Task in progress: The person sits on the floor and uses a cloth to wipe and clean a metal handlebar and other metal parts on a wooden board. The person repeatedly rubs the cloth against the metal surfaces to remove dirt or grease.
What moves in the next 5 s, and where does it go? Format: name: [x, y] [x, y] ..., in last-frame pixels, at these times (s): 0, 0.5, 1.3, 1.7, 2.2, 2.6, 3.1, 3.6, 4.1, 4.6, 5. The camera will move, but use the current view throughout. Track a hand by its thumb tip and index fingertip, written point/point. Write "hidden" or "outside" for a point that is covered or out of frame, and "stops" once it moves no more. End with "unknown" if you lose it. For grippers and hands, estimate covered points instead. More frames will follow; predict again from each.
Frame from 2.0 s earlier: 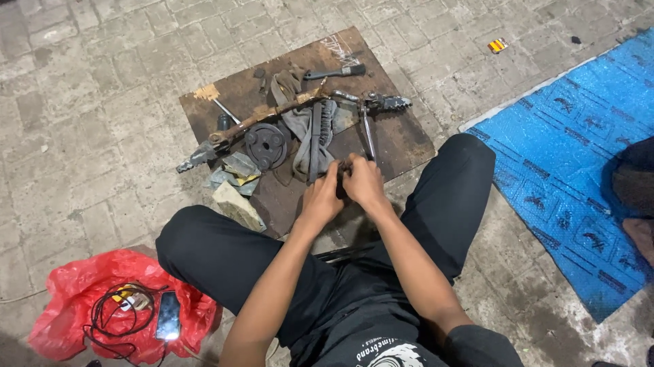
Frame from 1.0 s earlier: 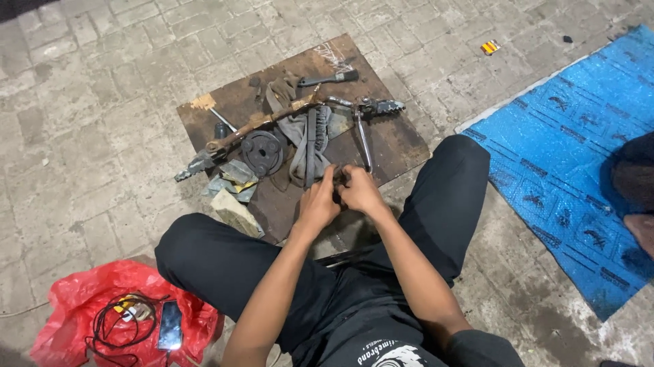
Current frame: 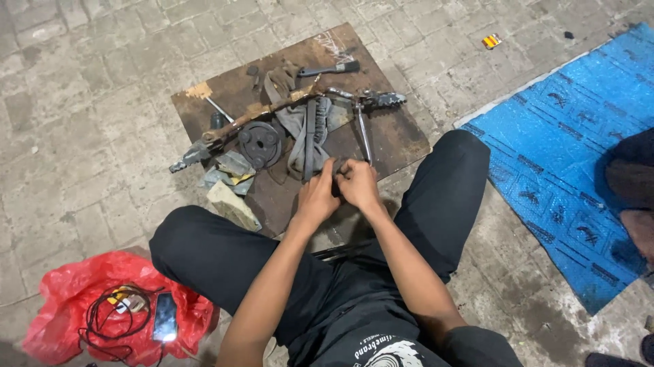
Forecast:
small dark piece of sandpaper: [339, 167] [340, 170] [339, 169] [339, 168] [338, 168] [338, 168] [339, 171] [357, 181] [353, 185] [350, 186] [356, 185]
left hand: [331, 196]/[332, 162] [326, 193]/[332, 162] [326, 194]/[331, 161] [325, 194]/[329, 160] [326, 195]/[330, 162] [325, 195]/[330, 163] [327, 199]/[329, 164] [343, 202]/[332, 167] [342, 202]/[331, 165] [342, 201]/[334, 169] [338, 182]/[324, 160]
right hand: [340, 179]/[341, 174] [340, 182]/[341, 179] [340, 181]/[342, 176] [341, 179]/[342, 176] [340, 177]/[343, 175] [340, 176]/[341, 172] [345, 178]/[343, 173] [362, 168]/[361, 164] [361, 174]/[362, 175] [354, 179]/[354, 175] [365, 174]/[362, 168]

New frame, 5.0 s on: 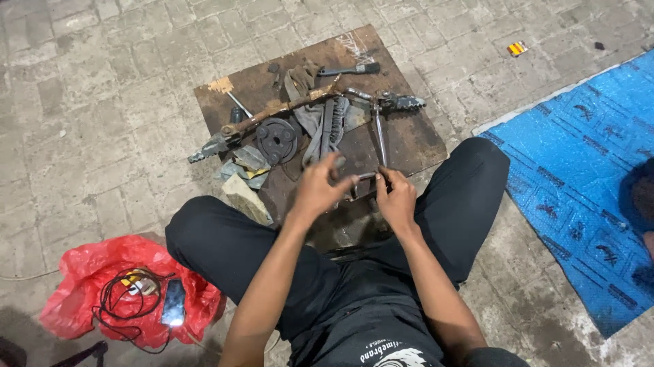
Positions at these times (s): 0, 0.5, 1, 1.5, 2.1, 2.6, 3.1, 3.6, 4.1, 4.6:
rusty metal bar with footpegs and chrome lever: [308, 99] [308, 99] [308, 99] [308, 99] [326, 88] [342, 86] [372, 83] [372, 83] [317, 77] [298, 81]
brown rag: [292, 168] [291, 159] [304, 153] [322, 154] [323, 155] [326, 153] [327, 150] [345, 146] [323, 149] [319, 151]
small dark piece of sandpaper: [372, 186] [387, 181] [395, 180] [398, 181] [397, 181] [397, 180] [397, 181] [408, 186] [401, 177] [372, 176]
left hand: [354, 181]/[342, 158] [298, 172]/[288, 163] [323, 172]/[322, 169] [355, 182]/[359, 178] [371, 172]/[370, 166] [380, 169]/[376, 160] [355, 175]/[355, 167] [362, 176]/[363, 169] [350, 183]/[344, 173] [358, 186]/[347, 171]
right hand: [382, 174]/[380, 168] [391, 173]/[384, 168] [398, 173]/[390, 167] [404, 172]/[398, 166] [405, 172]/[400, 166] [405, 173]/[400, 168] [399, 171]/[398, 167] [404, 175]/[402, 175] [399, 172]/[394, 170] [376, 170]/[374, 170]

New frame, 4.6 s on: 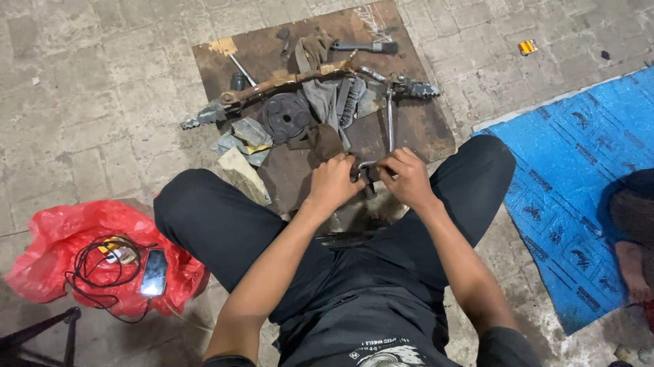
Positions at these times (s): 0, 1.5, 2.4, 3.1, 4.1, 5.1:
rusty metal bar with footpegs and chrome lever: [310, 74] [320, 76] [300, 74] [333, 69] [348, 80] [344, 83]

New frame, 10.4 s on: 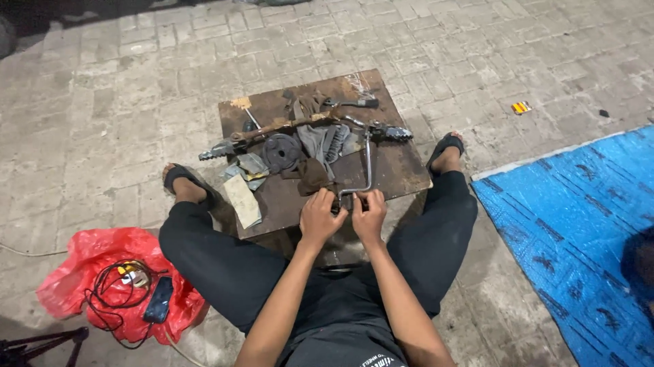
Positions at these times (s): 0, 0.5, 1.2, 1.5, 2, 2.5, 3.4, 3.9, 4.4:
small dark piece of sandpaper: [361, 202] [366, 197] [364, 199] [363, 201] [375, 199] [375, 201] [362, 204] stops
right hand: [355, 194]/[357, 198] [359, 191]/[362, 195] [356, 194]/[359, 197] [358, 193]/[359, 197] [372, 192]/[372, 194] [370, 193]/[374, 197] [358, 200]/[361, 201] stops

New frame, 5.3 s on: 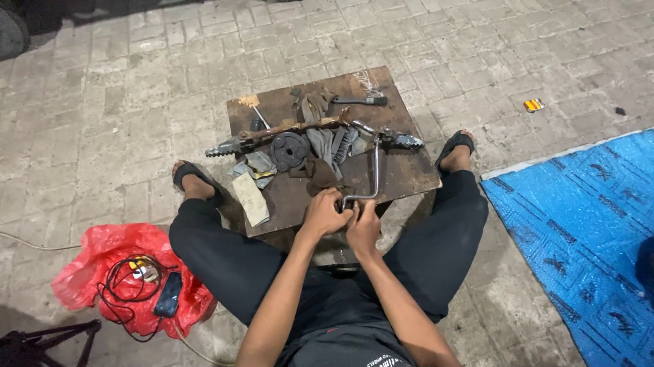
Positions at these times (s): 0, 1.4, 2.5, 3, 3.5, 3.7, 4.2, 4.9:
small dark piece of sandpaper: [359, 207] [363, 207] [364, 201] [369, 200] stops
right hand: [358, 206]/[358, 208] [361, 202]/[361, 203] [360, 198]/[360, 198] [366, 197]/[366, 195] [366, 195]/[367, 193] [362, 197]/[362, 195] [372, 193]/[369, 190] [366, 194]/[366, 192]

